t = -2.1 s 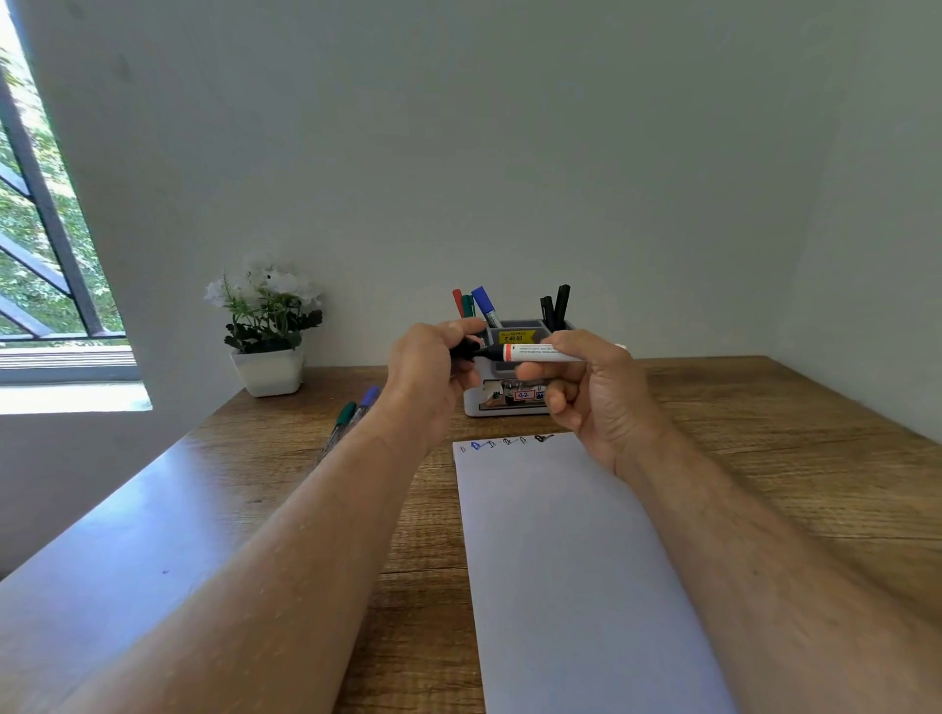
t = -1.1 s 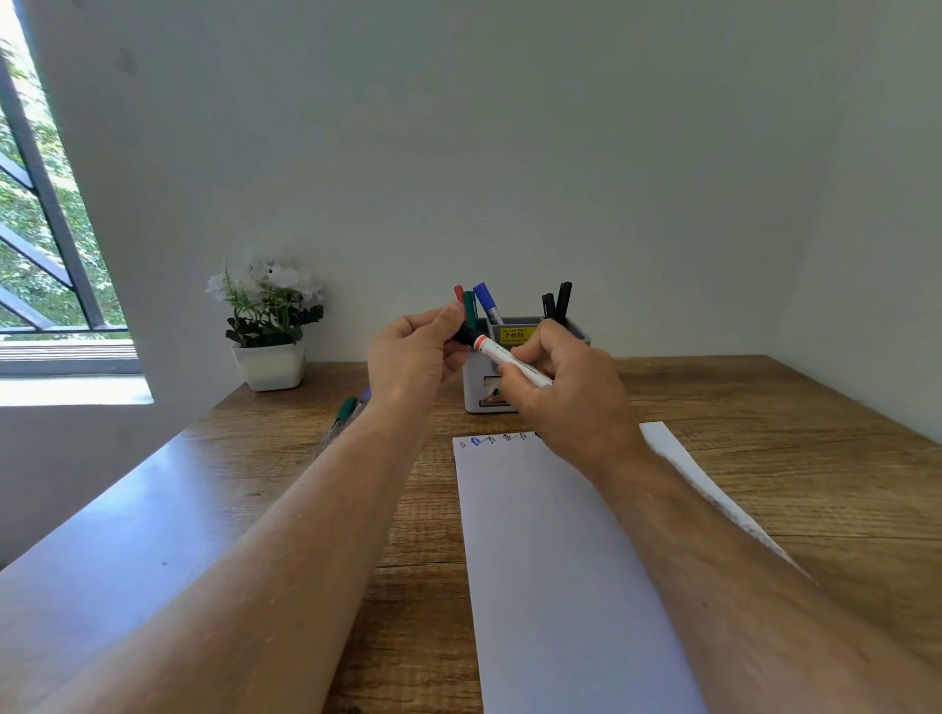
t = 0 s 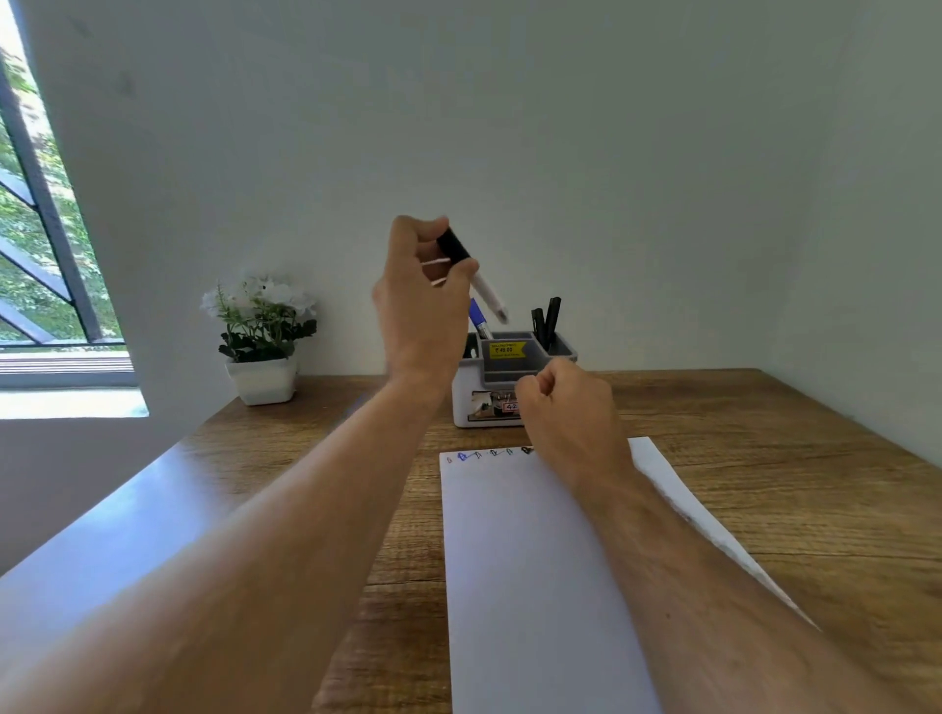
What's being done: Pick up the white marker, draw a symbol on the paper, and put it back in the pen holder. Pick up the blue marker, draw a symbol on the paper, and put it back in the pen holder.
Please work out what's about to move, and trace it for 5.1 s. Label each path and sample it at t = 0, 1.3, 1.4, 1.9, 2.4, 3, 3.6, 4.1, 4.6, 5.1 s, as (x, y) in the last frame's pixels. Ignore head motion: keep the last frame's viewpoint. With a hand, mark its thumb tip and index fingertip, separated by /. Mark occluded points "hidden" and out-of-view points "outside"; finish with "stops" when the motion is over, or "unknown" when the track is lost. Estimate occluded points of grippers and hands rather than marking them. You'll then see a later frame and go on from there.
white marker with black cap: (473, 275) (524, 315) stops
blue-capped marker with black barrel: hidden (392, 439) (392, 439) (392, 439) (392, 439) (403, 470) (441, 323) (515, 347) (469, 347) (512, 321)
left hand: (470, 257)/(446, 229) (435, 337)/(425, 331) (395, 377)/(377, 373) (400, 410)/(367, 415) (426, 391)/(390, 404) (429, 409)/(398, 414) (474, 307)/(473, 337) (509, 339)/(518, 341) (475, 306)/(482, 329) (439, 306)/(449, 302)
right hand: (530, 376)/(535, 397) (507, 383)/(517, 417) (506, 385)/(516, 420) (504, 384)/(515, 420) (501, 384)/(512, 420) (501, 383)/(513, 424) (518, 340)/(500, 355) (526, 313)/(498, 325) (492, 342)/(484, 357) (524, 330)/(506, 345)

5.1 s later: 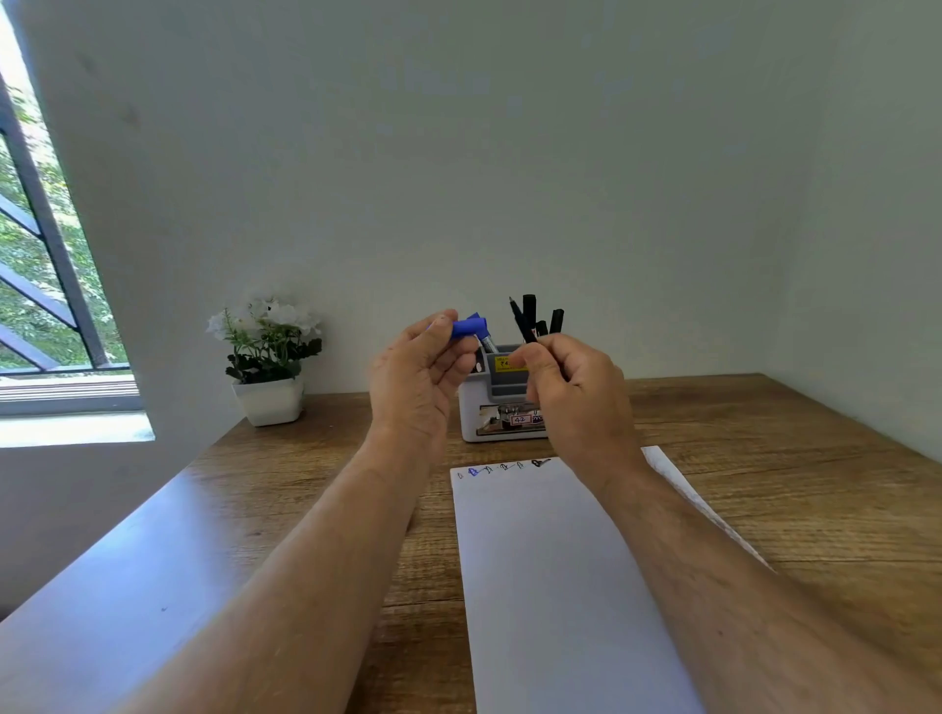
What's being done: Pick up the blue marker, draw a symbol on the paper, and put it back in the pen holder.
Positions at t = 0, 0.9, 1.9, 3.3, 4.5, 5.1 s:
blue-capped marker with black barrel: (536, 342) (625, 383) (594, 420) (599, 415) (567, 385) (543, 378)
left hand: (447, 322)/(456, 317) (550, 473)/(542, 453) (545, 479)/(536, 468) (546, 481)/(538, 469) (473, 354)/(473, 356) (475, 346)/(461, 354)
right hand: (531, 343)/(514, 358) (580, 352)/(568, 369) (552, 434)/(570, 445) (555, 433)/(576, 445) (576, 376)/(544, 372) (542, 378)/(541, 368)

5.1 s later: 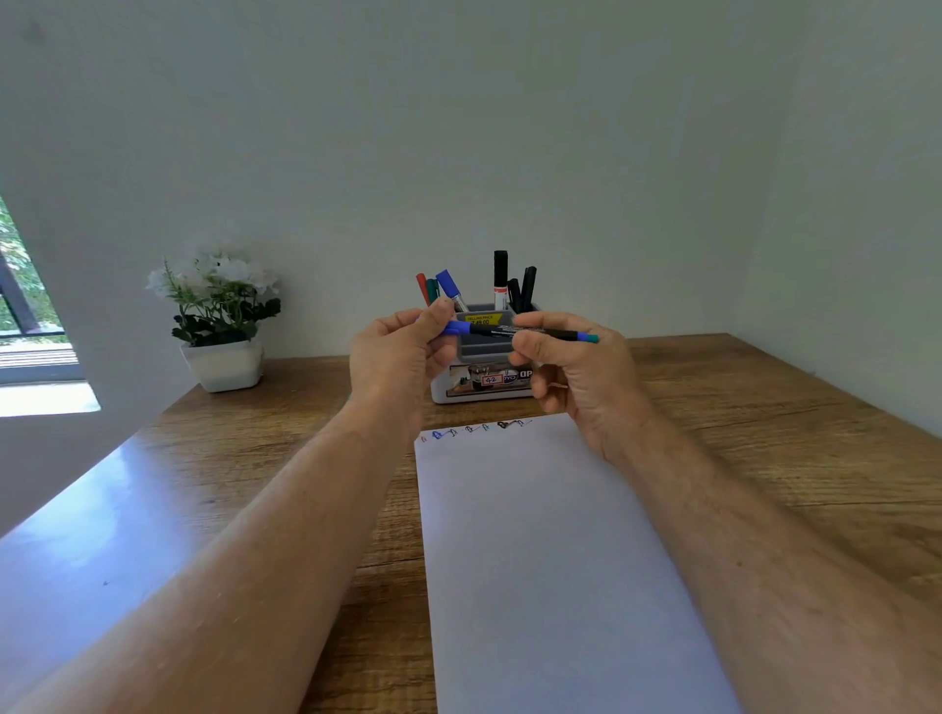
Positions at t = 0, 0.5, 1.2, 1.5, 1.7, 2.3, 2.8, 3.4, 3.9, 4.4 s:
blue-capped marker with black barrel: (515, 333) (489, 357) (471, 357) (476, 356) (471, 317) (523, 258) (524, 297) stops
blue-capped marker with black barrel: (376, 405) (376, 405) (376, 405) (376, 405) (376, 405) (376, 405) (376, 405) (376, 405) (376, 405) (395, 433)
left hand: (444, 302)/(429, 311) (429, 301)/(417, 305) (460, 334)/(430, 305) (469, 333)/(426, 288) (473, 297)/(427, 245) (528, 250)/(510, 199) (521, 282)/(510, 263) (376, 400)/(343, 379) (403, 404)/(361, 389) (413, 370)/(382, 384)
right hand: (514, 334)/(513, 324) (486, 364)/(494, 359) (482, 363)/(485, 376) (501, 344)/(496, 373) (540, 325)/(531, 364) (526, 334)/(533, 377) (521, 337)/(542, 384) (511, 342)/(534, 392) (506, 342)/(529, 394) (503, 342)/(527, 393)

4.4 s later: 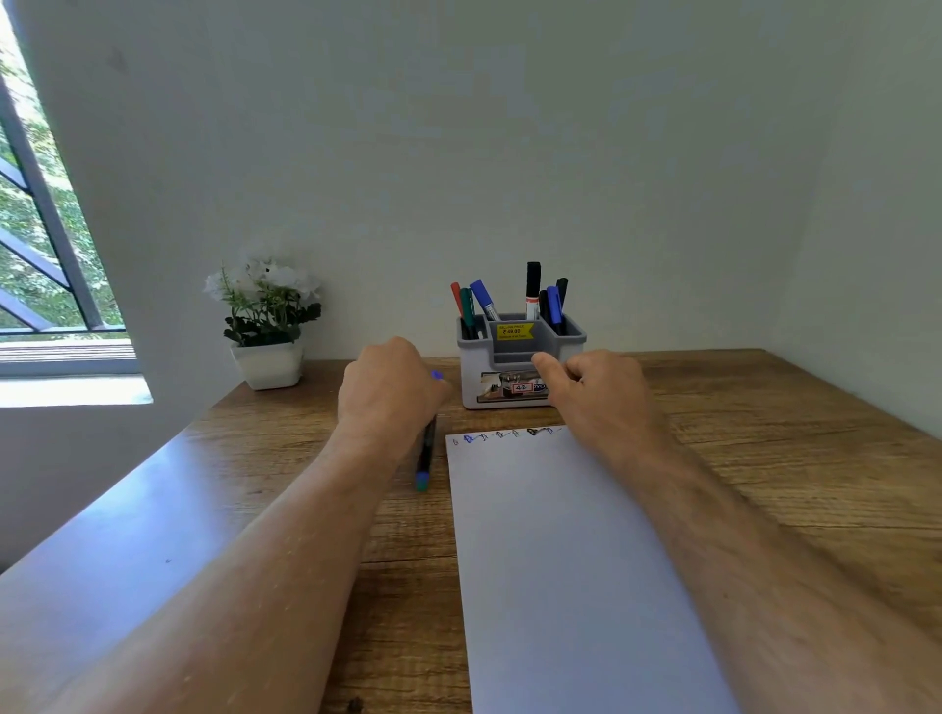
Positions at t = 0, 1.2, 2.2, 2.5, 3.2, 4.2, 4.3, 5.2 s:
blue-capped marker with black barrel: (428, 436) (529, 357) (543, 322) (578, 364) (622, 380) (612, 381) stops
left hand: (446, 376)/(417, 388) (491, 309)/(501, 337) (451, 331)/(476, 307) (464, 361)/(479, 366) (541, 432)/(538, 420) (543, 438)/(548, 426) stops
right hand: (534, 352)/(556, 402) (514, 345)/(525, 382) (544, 328)/(529, 325) (589, 325)/(561, 320) (569, 398)/(569, 405) (562, 400)/(579, 413) (563, 400)/(580, 415) (568, 399)/(590, 409)

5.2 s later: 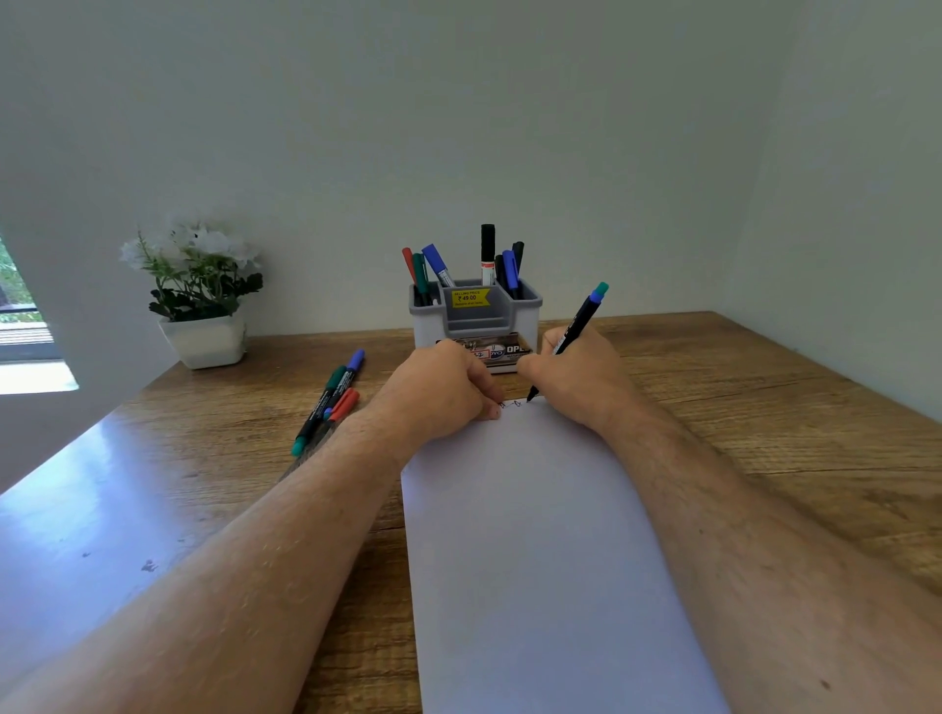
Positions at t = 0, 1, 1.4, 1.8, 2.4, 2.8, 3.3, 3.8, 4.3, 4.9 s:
blue-capped marker with black barrel: (570, 337) (545, 311) (533, 313) (492, 310) (479, 330) (476, 326) (472, 325) (462, 317) (394, 239) (398, 253)
left hand: (499, 404)/(505, 393) (424, 308)/(432, 282) (439, 306)/(443, 285) (425, 288)/(403, 290) (402, 285)/(397, 292) (403, 283)/(396, 294) (396, 283)/(393, 287) (428, 289)/(396, 269) (389, 225)/(344, 188) (408, 239)/(383, 225)
right hand: (524, 363)/(546, 373) (526, 308)/(518, 309) (513, 304)/(522, 314) (503, 310)/(492, 297) (483, 347)/(478, 330) (488, 341)/(487, 325) (484, 330)/(480, 326) (482, 328)/(472, 335) (497, 338)/(492, 309) (488, 341)/(478, 323)

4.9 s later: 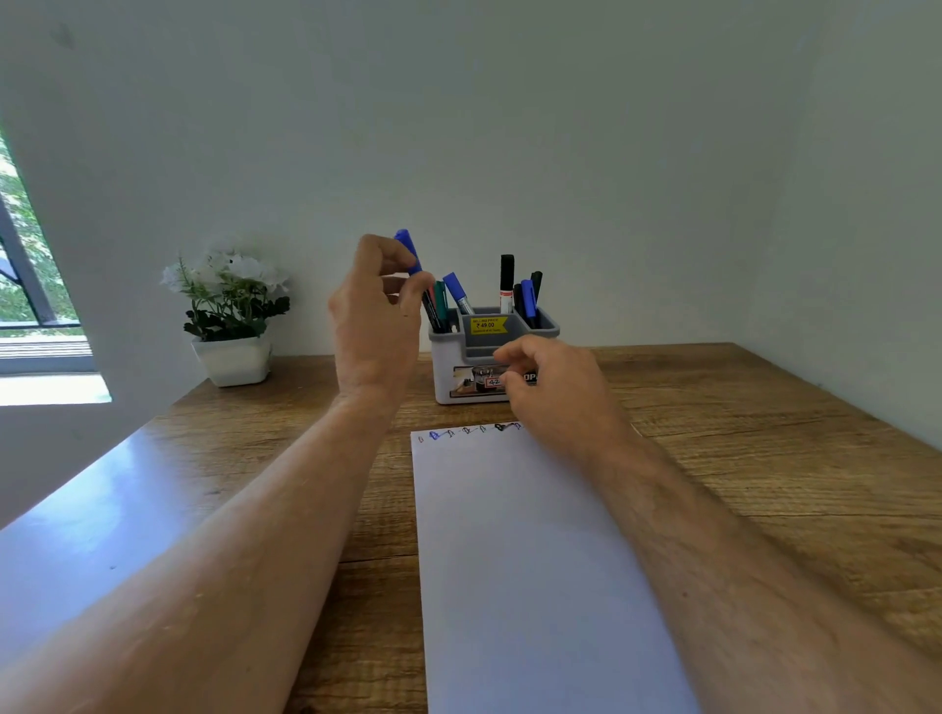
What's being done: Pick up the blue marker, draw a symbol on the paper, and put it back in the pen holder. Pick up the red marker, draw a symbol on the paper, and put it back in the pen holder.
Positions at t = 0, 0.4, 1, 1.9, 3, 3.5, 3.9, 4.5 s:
blue-capped marker with black barrel: (421, 283) (447, 297) (440, 302) stops
red-capped marker with black barrel: hidden hidden (347, 450) (375, 457) (504, 377) (495, 365) (493, 363) (520, 361)
left hand: (430, 269)/(407, 255) (470, 316)/(453, 288) (410, 340)/(390, 342) (415, 396)/(371, 395) (462, 341)/(495, 337) (463, 320)/(472, 321) (466, 320)/(468, 331) (419, 305)/(426, 303)
right hand: (504, 368)/(495, 350) (502, 370)/(493, 355) (503, 374)/(492, 369) (502, 374)/(490, 375) (481, 361)/(467, 350) (488, 350)/(474, 370) (480, 351)/(475, 365) (493, 357)/(493, 368)

